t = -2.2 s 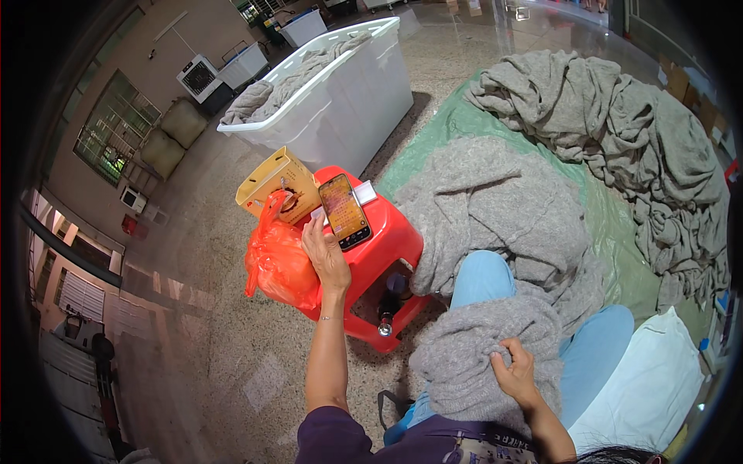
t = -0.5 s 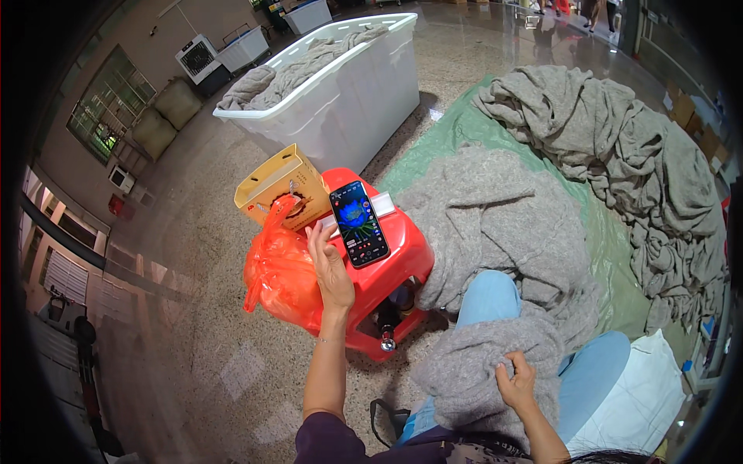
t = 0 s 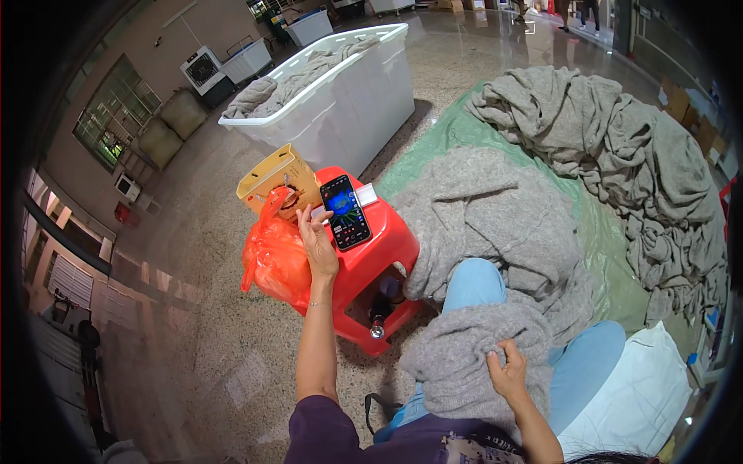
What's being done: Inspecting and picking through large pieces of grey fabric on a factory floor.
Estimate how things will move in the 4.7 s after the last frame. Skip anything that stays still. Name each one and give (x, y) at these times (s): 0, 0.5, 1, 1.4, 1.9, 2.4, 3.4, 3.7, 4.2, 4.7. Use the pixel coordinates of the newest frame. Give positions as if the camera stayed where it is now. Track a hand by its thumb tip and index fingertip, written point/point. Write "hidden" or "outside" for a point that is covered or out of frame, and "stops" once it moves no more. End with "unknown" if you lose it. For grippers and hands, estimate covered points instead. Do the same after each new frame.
left hand: (313, 223)/(330, 213) (323, 221)/(333, 210) (352, 208)/(351, 197) (333, 213)/(338, 201) (325, 217)/(322, 200) (310, 223)/(313, 204) (311, 221)/(318, 206) (317, 219)/(327, 210) (314, 220)/(323, 206) (309, 220)/(308, 208)

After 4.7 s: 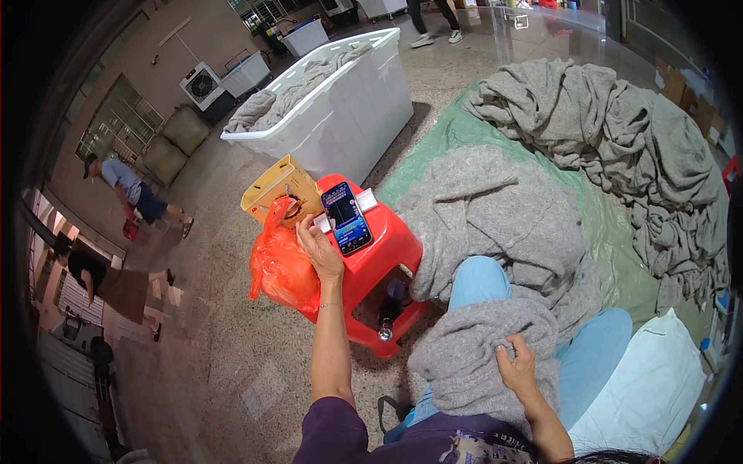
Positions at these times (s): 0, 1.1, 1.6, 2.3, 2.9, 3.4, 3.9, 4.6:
left hand: (312, 227)/(311, 216) (316, 227)/(334, 222) unknown

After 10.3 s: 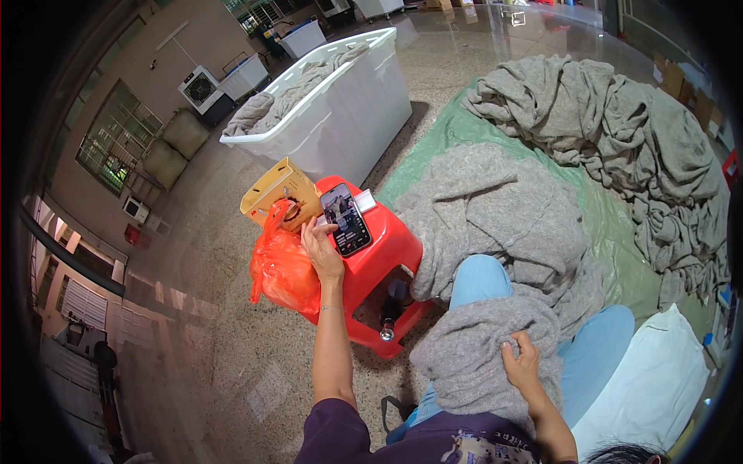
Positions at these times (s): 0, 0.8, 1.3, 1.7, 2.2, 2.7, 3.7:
grey knit garment: (486, 353) (486, 352) (486, 352) (486, 354) (510, 356) (517, 357) (510, 345)
left hand: (314, 229)/(333, 227) (314, 228)/(318, 216) (313, 228)/(317, 216) (328, 226)/(327, 213) (502, 354)/(505, 324) (465, 338)/(465, 339) (497, 332)/(497, 336)

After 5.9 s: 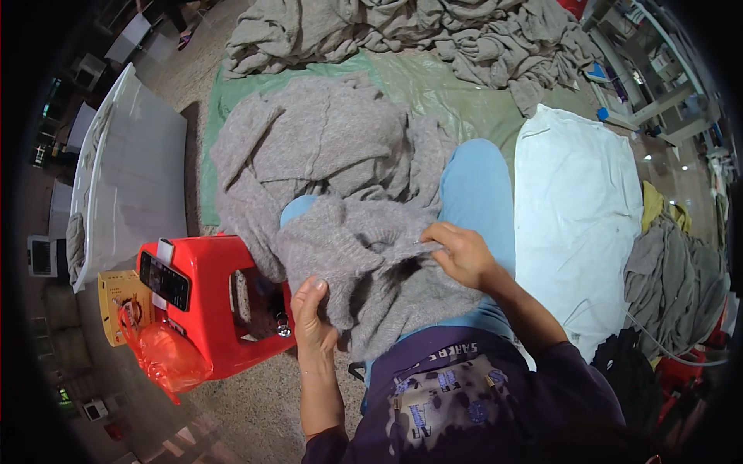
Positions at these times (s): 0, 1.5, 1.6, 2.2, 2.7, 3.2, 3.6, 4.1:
grey knit garment: (374, 267) (358, 269) (357, 269) (358, 271) (361, 268) (351, 274) stops
left hand: (326, 281)/(330, 273) (356, 298)/(356, 289) (353, 303)/(354, 293) (348, 306)/(352, 292) (363, 301)/(358, 285) (152, 286)/(142, 280) (147, 245)/(138, 245) (154, 254)/(150, 248)
right hand: (437, 252)/(427, 240) (386, 296)/(376, 288) (382, 298)/(376, 289) (379, 299)/(378, 289) (386, 289)/(379, 279) (394, 291)/(384, 284) stops

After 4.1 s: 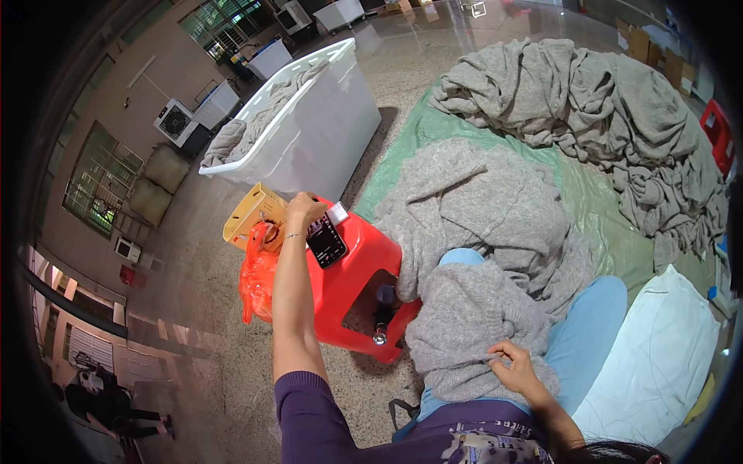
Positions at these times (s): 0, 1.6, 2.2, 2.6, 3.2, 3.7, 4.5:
grey knit garment: (476, 331) (476, 331) (475, 332) (487, 330) stops
left hand: (319, 207)/(316, 200) (321, 206)/(320, 199) (331, 195)/(319, 186) (486, 369)/(491, 348) (461, 332)/(467, 336) (477, 352)/(476, 345) (475, 345)/(477, 336)
right hand: (492, 362)/(491, 352) (490, 361)/(490, 353) (491, 361)/(492, 351) (514, 352)/(518, 343) (547, 333)/(548, 328) (488, 337)/(490, 338) (486, 346)/(490, 342)

